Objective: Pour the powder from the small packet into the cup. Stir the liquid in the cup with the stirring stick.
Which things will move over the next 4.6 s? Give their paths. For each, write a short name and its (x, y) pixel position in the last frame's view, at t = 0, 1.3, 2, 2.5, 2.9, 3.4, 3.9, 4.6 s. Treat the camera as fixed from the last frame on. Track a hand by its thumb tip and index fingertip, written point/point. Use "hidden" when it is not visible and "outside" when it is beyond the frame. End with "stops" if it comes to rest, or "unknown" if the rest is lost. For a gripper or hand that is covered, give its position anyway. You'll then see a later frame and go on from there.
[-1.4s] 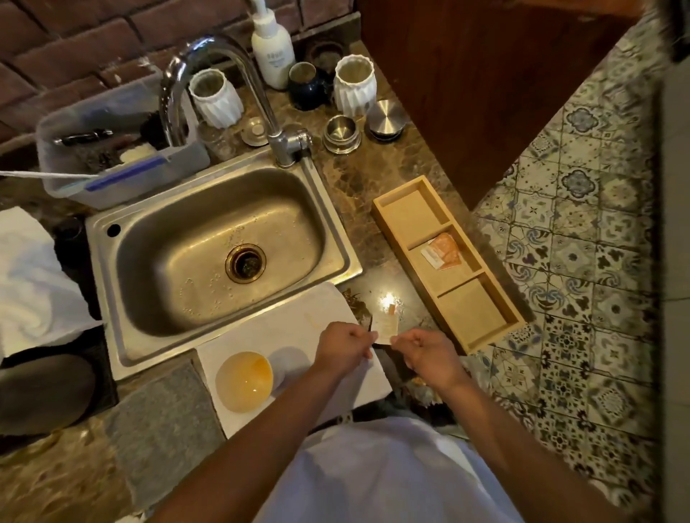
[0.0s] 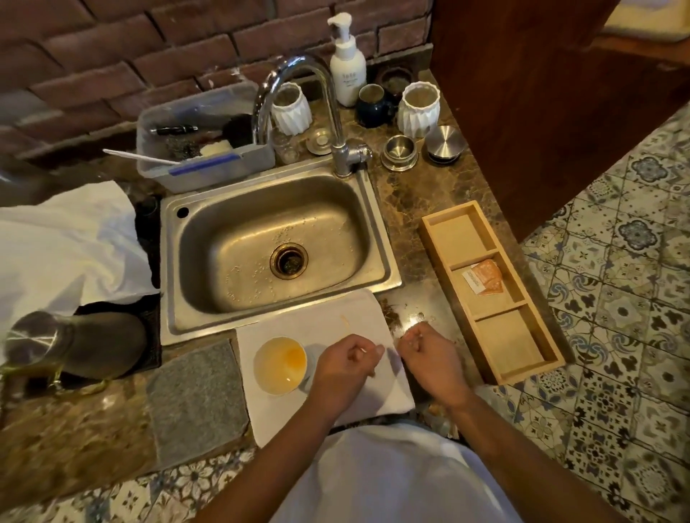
wooden stirring stick: (349, 329) (340, 343) (332, 328) (278, 332) (255, 335) (261, 347) (265, 364) (284, 359)
left hand: (381, 348)/(377, 357) (250, 357)/(251, 368) (250, 356)/(252, 381) stops
right hand: (397, 341)/(403, 344) (352, 349)/(359, 349) (344, 332)/(340, 348) (311, 341)/(297, 333) (303, 343)/(280, 341) (285, 345)/(269, 332) (297, 352)/(291, 352) (317, 343)/(308, 340)

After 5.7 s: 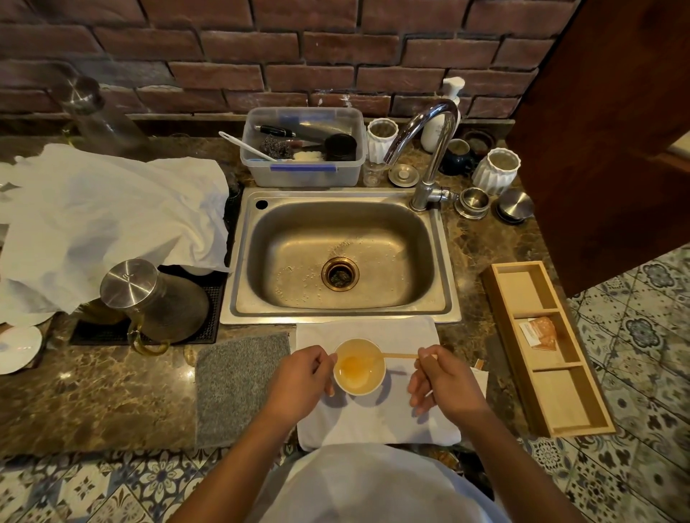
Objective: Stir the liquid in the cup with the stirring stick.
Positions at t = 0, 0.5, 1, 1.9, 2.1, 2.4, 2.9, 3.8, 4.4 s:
wooden stirring stick: (396, 356) (374, 355) (374, 364) (362, 360) (359, 357) (362, 362) (355, 374) (350, 374) (363, 382)
right hand: (422, 351)/(416, 368) (414, 358)/(402, 359) (409, 357)/(406, 362) (359, 357)/(364, 346) (361, 351)/(364, 341) (367, 358)/(372, 352) (351, 371)/(355, 362) (349, 365)/(353, 359) (366, 372)/(368, 370)

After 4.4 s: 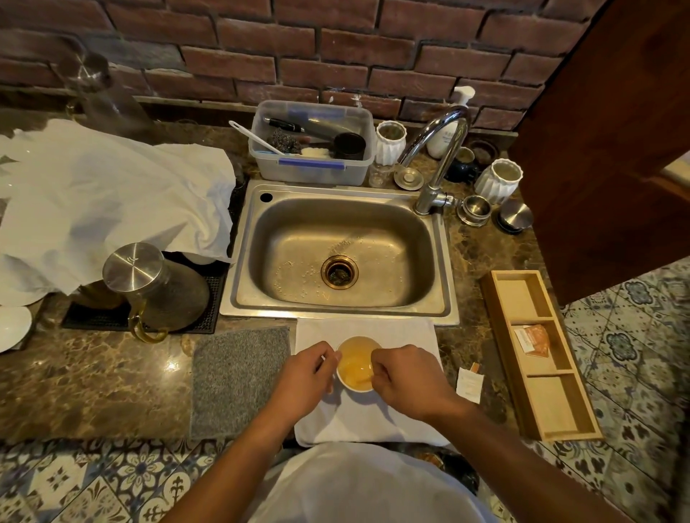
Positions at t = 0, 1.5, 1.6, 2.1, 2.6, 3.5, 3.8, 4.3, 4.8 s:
wooden stirring stick: (365, 378) (368, 366) (369, 371) (369, 362) (364, 373) (365, 362) (369, 366) (360, 366) (367, 376)
right hand: (370, 368)/(371, 367) (371, 359)/(376, 352) (371, 364)/(376, 359) (372, 359)/(376, 351) (370, 363)/(373, 361) (370, 354)/(375, 353) (371, 365)/(373, 348) (366, 359)/(372, 356) (365, 368)/(367, 358)

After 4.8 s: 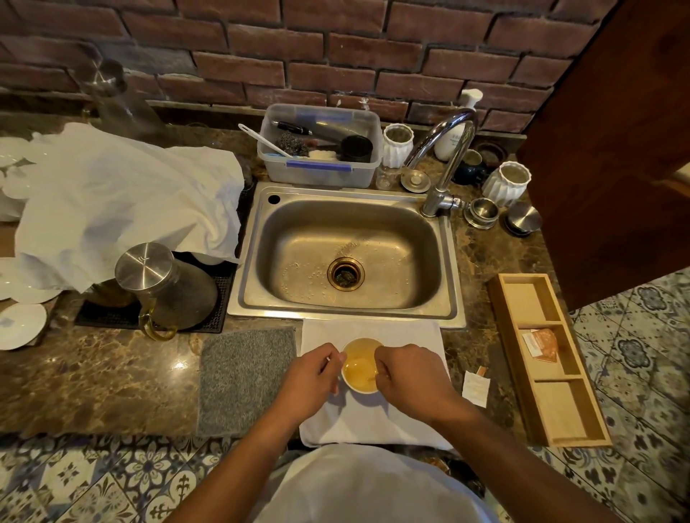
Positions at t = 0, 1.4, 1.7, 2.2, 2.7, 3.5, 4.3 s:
wooden stirring stick: (372, 377) (376, 359) (375, 372) (372, 360) (365, 380) (376, 370) hidden
right hand: (370, 369)/(372, 359) (377, 349)/(383, 341) (371, 367)/(376, 350) (372, 348)/(378, 340) (366, 371)/(373, 357) (376, 361)/(382, 349) (370, 358)/(378, 338)

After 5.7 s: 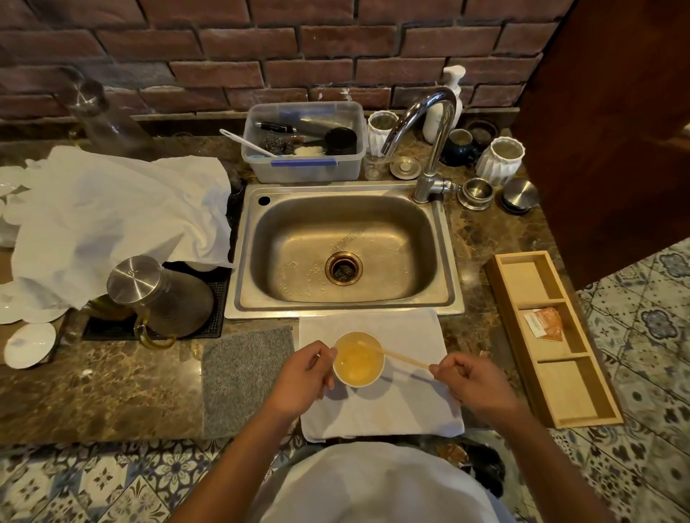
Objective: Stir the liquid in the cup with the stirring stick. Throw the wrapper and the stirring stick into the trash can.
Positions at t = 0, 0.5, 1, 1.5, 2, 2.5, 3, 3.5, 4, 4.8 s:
wooden stirring stick: (397, 356) (433, 328) (426, 355) (421, 361) (418, 365) (420, 374) stops
left hand: (333, 350)/(330, 371) (333, 349)/(333, 370) (333, 351)/(333, 370) (333, 351)/(335, 372) (333, 351)/(333, 373) (336, 329)/(329, 335) (473, 328)/(469, 327) (488, 342)/(483, 334) (487, 356)/(486, 342) (483, 351)/(481, 351)
right hand: (432, 366)/(440, 384) (458, 364)/(449, 368) (442, 387)/(435, 394) (428, 394)/(427, 407) (422, 393)/(423, 412) (441, 385)/(438, 398) (480, 381)/(493, 374) (487, 379)/(503, 374) (484, 376)/(495, 371) (486, 375)/(492, 378)

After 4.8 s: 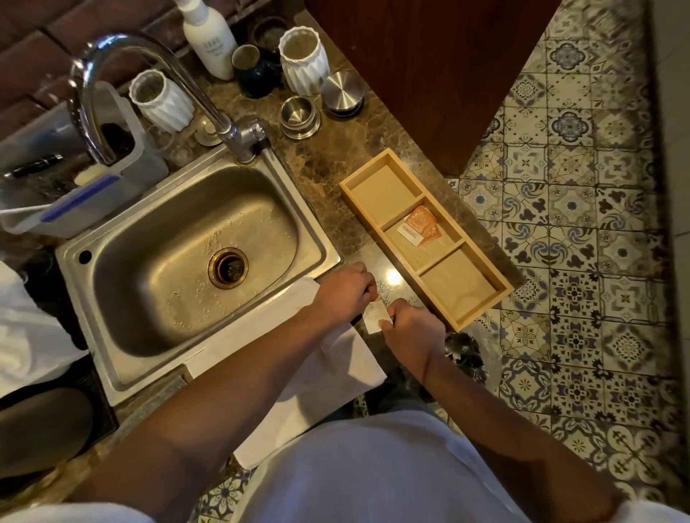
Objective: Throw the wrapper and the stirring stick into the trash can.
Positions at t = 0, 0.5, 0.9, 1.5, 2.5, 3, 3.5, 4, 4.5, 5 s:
small white packet wrapper: (376, 316) (375, 315) (379, 300) (363, 335) (497, 504) (580, 498) (537, 443) (481, 405) (461, 387) (453, 372)
torn orange packet strip: (373, 295) (370, 292) (353, 293) (316, 320) (413, 453) (505, 454) (479, 414) (443, 378) (438, 363) (429, 359)
left hand: (371, 290)/(372, 290) (364, 290)/(362, 290) (343, 285)/(345, 285) (304, 317)/(308, 313) (399, 442)/(403, 443) (493, 448)/(494, 453) (473, 410)/(470, 410) (437, 374)/(434, 378) (437, 363)/(428, 367) (431, 358)/(424, 361)
right hand: (381, 315)/(391, 311) (382, 315)/(389, 315) (385, 304)/(395, 319) (373, 332)/(381, 360) (501, 508)/(489, 517) (580, 510)/(575, 518) (536, 449)/(531, 459) (480, 411)/(474, 420) (459, 390)/(452, 397) (452, 377)/(446, 379)

